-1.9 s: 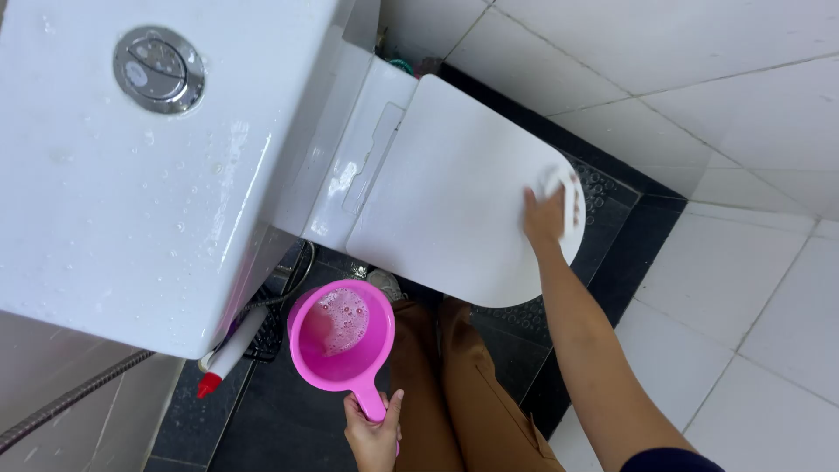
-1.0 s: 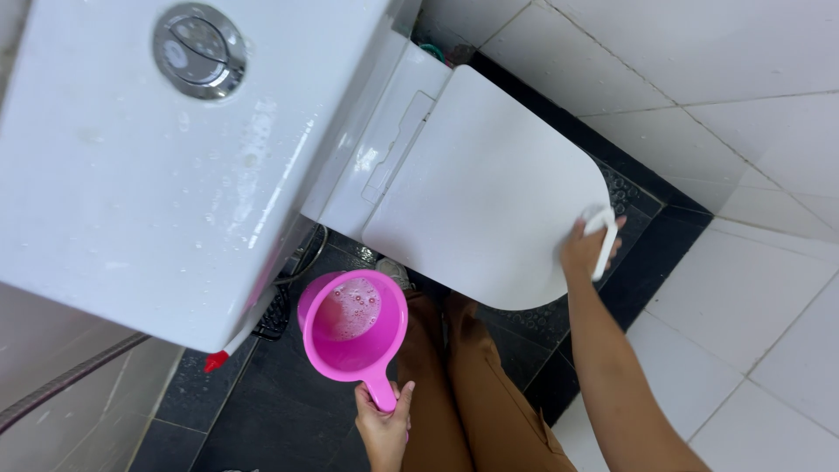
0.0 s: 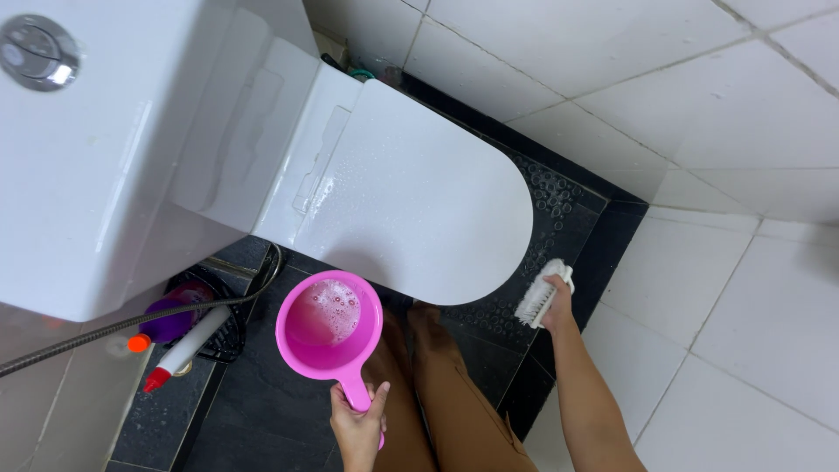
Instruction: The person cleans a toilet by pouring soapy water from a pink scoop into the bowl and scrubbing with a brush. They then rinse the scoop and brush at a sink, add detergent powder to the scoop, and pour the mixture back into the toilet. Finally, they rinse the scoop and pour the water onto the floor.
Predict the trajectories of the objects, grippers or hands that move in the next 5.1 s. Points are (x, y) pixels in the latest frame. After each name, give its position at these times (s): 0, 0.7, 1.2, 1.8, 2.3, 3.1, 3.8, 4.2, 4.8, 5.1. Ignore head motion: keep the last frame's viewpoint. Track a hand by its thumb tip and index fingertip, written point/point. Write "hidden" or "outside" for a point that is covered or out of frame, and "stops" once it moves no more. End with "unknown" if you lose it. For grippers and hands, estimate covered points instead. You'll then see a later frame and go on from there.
pink plastic scoop: (329, 326) (363, 346) (347, 382) (271, 447) (298, 414) (397, 351) (347, 359) (296, 391) (251, 435) (269, 426)
white scrub brush: (543, 294) (528, 276) (573, 310) (265, 212) (320, 364) (422, 301) (357, 348) (41, 429) outside outside
white toilet lid with seat: (417, 197) (417, 197) (427, 222) (240, 177) (217, 160) stops
left hand: (384, 385)/(362, 387) (414, 405)/(392, 405) (399, 449)/(376, 446) outside outside (411, 426)/(400, 430) (380, 419)/(378, 426) (337, 455)/(339, 459) outside outside
right hand: (549, 276)/(543, 276) (531, 260)/(520, 256) (544, 294)/(547, 278) (181, 272)/(232, 169) (270, 417)/(293, 355) (387, 342)/(388, 326) (332, 350)/(329, 311) (113, 466)/outside outside outside

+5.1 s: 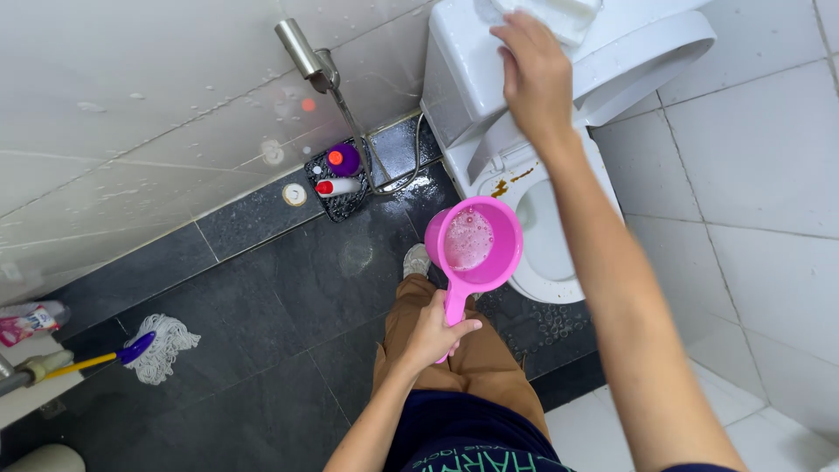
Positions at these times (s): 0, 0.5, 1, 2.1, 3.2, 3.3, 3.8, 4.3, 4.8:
pink plastic scoop: (477, 245) (536, 249) (653, 210) (747, 180) (740, 254) (741, 258) (688, 316) (634, 329) (572, 256)
left hand: (480, 321)/(459, 305) (529, 337)/(510, 290) (557, 233)/(551, 211) (657, 167)/(662, 169) (656, 233)/(667, 225) (652, 232)/(662, 227) (618, 290)/(625, 285) (574, 307)/(582, 304) (516, 250)/(524, 247)
right hand: (505, 51)/(500, 31) (518, 284)/(495, 280) (624, 253)/(629, 247) (711, 219)/(717, 222) (709, 288)/(717, 292) (706, 292)/(715, 295) (654, 347)/(665, 351) (602, 363)/(612, 366) (549, 305)/(562, 301)

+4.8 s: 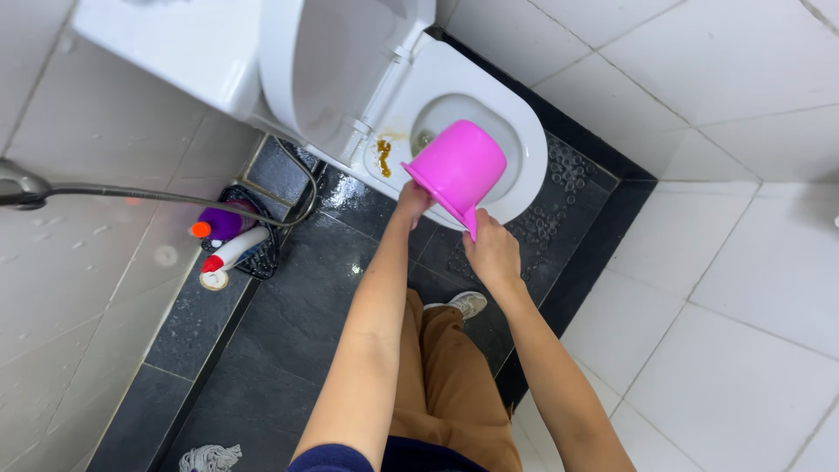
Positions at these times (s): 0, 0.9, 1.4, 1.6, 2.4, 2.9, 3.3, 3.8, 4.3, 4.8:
pink plastic scoop: (456, 169) (480, 135) (495, 153) (515, 138) (325, 313) outside outside outside outside outside
left hand: (431, 189)/(437, 181) (324, 197)/(319, 185) (279, 238)/(277, 234) (268, 254)/(264, 263) outside outside outside outside outside outside
right hand: (466, 232)/(476, 220) (474, 184)/(489, 178) (498, 207)/(506, 180) (508, 200)/(520, 174) (366, 330)/(373, 320) outside outside outside outside outside

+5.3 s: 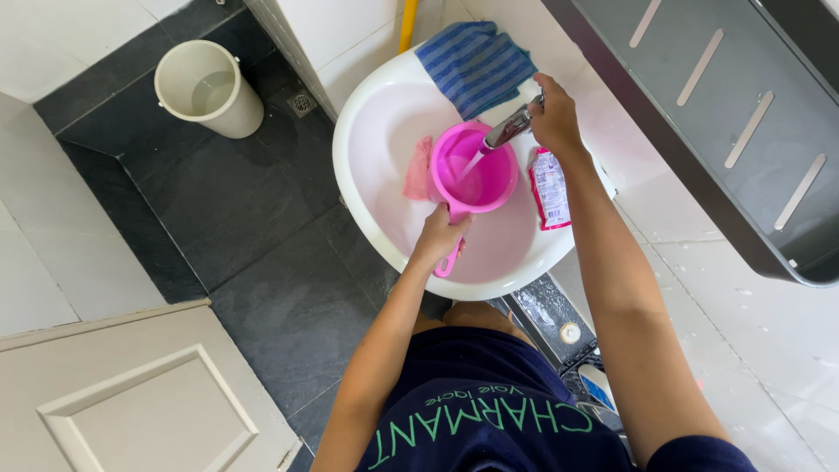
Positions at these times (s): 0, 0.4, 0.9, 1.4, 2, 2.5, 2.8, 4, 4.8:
pink plastic scoop: (473, 168) (468, 169) (469, 168) (472, 168) (471, 172) (464, 172) (434, 142) (447, 138) (436, 147)
pink cloth: (418, 170) (418, 170) (418, 170) (418, 170) (418, 170) (418, 170) (431, 173) (481, 185) (482, 185)
left hand: (474, 216)/(463, 219) (470, 219)/(459, 219) (473, 220)/(461, 221) (477, 219)/(465, 222) (469, 226)/(458, 226) (456, 220)/(445, 216) (429, 198)/(417, 192) (436, 177)/(422, 174) (419, 191)/(394, 179)
right hand: (533, 106)/(536, 74) (544, 80)/(546, 74) (546, 95)/(544, 77) (541, 93)/(538, 75) (545, 74)/(544, 72) (507, 203)/(503, 196) (427, 204)/(420, 183) (466, 182)/(482, 170) (496, 154)/(486, 154)

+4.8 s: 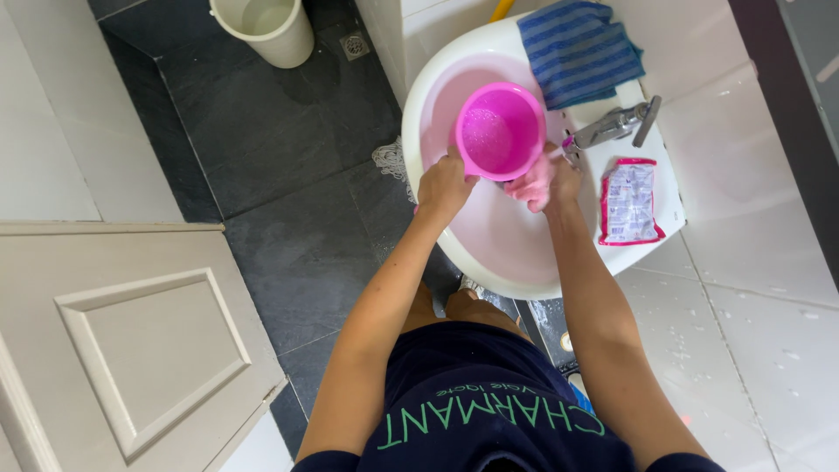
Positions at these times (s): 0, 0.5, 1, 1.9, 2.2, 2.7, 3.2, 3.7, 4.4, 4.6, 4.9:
pink cloth: (534, 182) (535, 185) (555, 192) (548, 170) (548, 169) (541, 168) (548, 171) (545, 172) (549, 175) (547, 170) (546, 168)
left hand: (478, 178)/(454, 159) (523, 214)/(503, 181) (555, 175)/(550, 167) (553, 173)/(556, 148) (571, 172)/(556, 156) (555, 169)/(548, 156) (557, 167)/(553, 152) (568, 166)/(555, 157) (558, 172)/(553, 156) (570, 173)/(555, 153) (558, 168)/(558, 150)
right hand: (558, 154)/(547, 152) (543, 174)/(544, 160) (556, 189)/(560, 169) (554, 155)/(533, 150) (563, 159)/(539, 151) (551, 166)/(534, 158) (552, 164)/(532, 158) (558, 168)/(535, 163) (572, 149)/(541, 134) (565, 151)/(530, 138) (552, 155)/(535, 152)

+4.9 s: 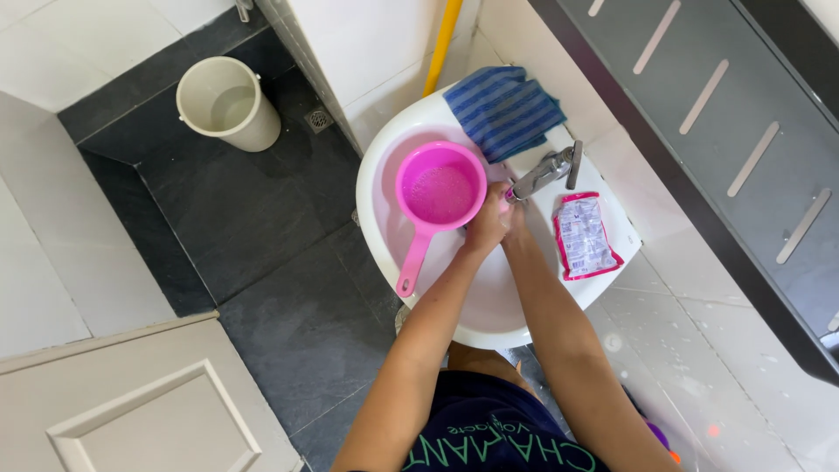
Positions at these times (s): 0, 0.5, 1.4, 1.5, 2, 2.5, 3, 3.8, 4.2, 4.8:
pink plastic scoop: (440, 187) (440, 187) (440, 187) (440, 187) (440, 187) (440, 187) (440, 187) (464, 196) (461, 189) (454, 190)
chrome faucet lever: (574, 165) (574, 165) (574, 165) (574, 165) (574, 165) (574, 165) (574, 165) (574, 165) (574, 165) (559, 154)
pink cloth: (505, 203) (504, 207) (512, 243) (507, 237) (500, 241) (493, 240) (489, 217) (482, 232) stops
pink-edged detergent packet: (585, 236) (585, 236) (585, 236) (585, 236) (585, 236) (585, 236) (585, 236) (573, 222) (578, 229) (578, 237)
left hand: (513, 204)/(509, 187) (509, 209)/(507, 204) (486, 234)/(481, 239) (482, 236)/(481, 241) (472, 230)/(478, 231) (474, 220)/(489, 222) (483, 222)/(486, 211) (461, 245)/(442, 236) (464, 239)/(434, 230) (440, 224)/(392, 195)
right hand: (510, 188)/(494, 188) (509, 202)/(497, 203) (507, 245)/(520, 242) (510, 244)/(519, 238) (509, 246)/(514, 235) (502, 249)/(504, 239) (486, 229)/(505, 197) (560, 230)/(595, 215) (565, 246)/(617, 234) (549, 144)/(539, 165)

